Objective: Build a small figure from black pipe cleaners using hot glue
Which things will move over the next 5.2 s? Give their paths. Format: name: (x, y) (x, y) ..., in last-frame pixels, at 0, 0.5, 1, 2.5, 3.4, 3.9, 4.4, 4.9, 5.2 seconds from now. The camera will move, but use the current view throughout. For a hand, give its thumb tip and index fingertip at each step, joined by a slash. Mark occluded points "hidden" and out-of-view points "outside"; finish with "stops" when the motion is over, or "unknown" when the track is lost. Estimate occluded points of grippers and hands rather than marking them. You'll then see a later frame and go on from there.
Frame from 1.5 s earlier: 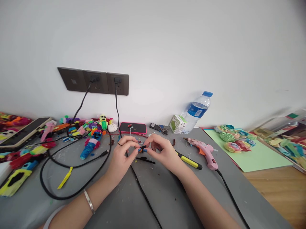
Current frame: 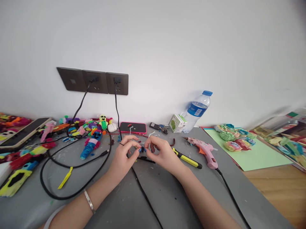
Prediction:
small bent black pipe cleaner piece: (142, 149) (143, 149) (144, 148) (143, 148) (142, 147) (136, 138) (135, 138) (144, 148) (154, 164)
pink hot glue gun: (205, 148) (205, 148) (205, 148) (205, 148) (205, 149) (203, 124) (170, 146) (173, 144) (167, 145)
left hand: (137, 148)/(140, 149) (137, 148)/(141, 150) (137, 148)/(140, 151) (136, 146)/(140, 149) (136, 145)/(138, 148) (131, 138)/(133, 140) (130, 138)/(132, 140) (139, 148)/(141, 150) (148, 161)/(151, 165)
right hand: (148, 150)/(147, 151) (148, 150)/(147, 151) (149, 150)/(147, 151) (153, 137)/(153, 141) (201, 154)/(212, 163) (187, 135)/(191, 144) (163, 157)/(157, 157) (161, 154)/(159, 153) (155, 162)/(156, 155)

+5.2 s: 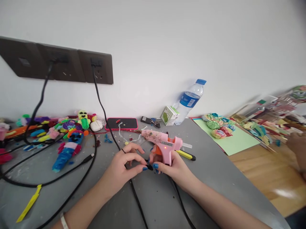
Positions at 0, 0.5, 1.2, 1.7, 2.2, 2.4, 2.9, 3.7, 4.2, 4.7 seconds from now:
small bent black pipe cleaner piece: (149, 167) (150, 167) (141, 152) (129, 140) stops
pink hot glue gun: (164, 142) (162, 144) (176, 135) (168, 146) (164, 148) stops
left hand: (142, 163)/(146, 167) (143, 166)/(147, 170) (133, 151)/(137, 154) (121, 143)/(125, 143) stops
right hand: (151, 164)/(151, 155) (151, 166)/(151, 156) (167, 144)/(160, 143) (166, 156)/(159, 163) (162, 161)/(158, 169) (162, 160)/(158, 169) (162, 160)/(159, 169) (162, 161)/(164, 176) (161, 161)/(161, 172) (161, 159)/(160, 170)

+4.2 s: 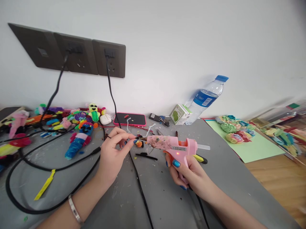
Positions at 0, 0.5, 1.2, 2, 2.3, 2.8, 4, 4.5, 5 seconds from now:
small bent black pipe cleaner piece: (139, 137) (139, 137) (138, 136) (145, 144) (145, 143) (144, 143) (142, 143) (144, 146) (145, 148)
pink hot glue gun: (176, 147) (176, 146) (211, 128) (210, 137) (209, 140) stops
yellow and black shears: (200, 158) (200, 158) (200, 158) (200, 158) (200, 158) (200, 158) (175, 148) (173, 153) (172, 153)
left hand: (130, 138)/(135, 139) (130, 138)/(135, 140) (131, 139)/(134, 139) (138, 143)/(140, 145) (138, 143)/(140, 145) (138, 143)/(139, 145) (140, 141)/(137, 142) (142, 144)/(138, 148) (143, 147)/(138, 149)
right hand: (172, 159)/(170, 171) (172, 158)/(168, 168) (210, 133)/(190, 139) (203, 136)/(209, 149) (212, 137)/(224, 148) (183, 145)/(186, 149) (175, 153)/(172, 143) (174, 158)/(166, 143) (174, 159)/(164, 142)

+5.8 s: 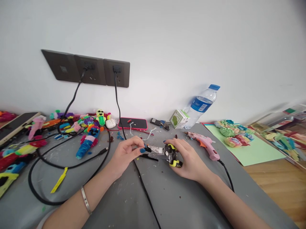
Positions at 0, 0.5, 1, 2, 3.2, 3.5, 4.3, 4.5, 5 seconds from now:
small bent black pipe cleaner piece: (148, 149) (148, 149) (148, 150) (148, 153) (149, 153) (149, 153) (149, 155) stops

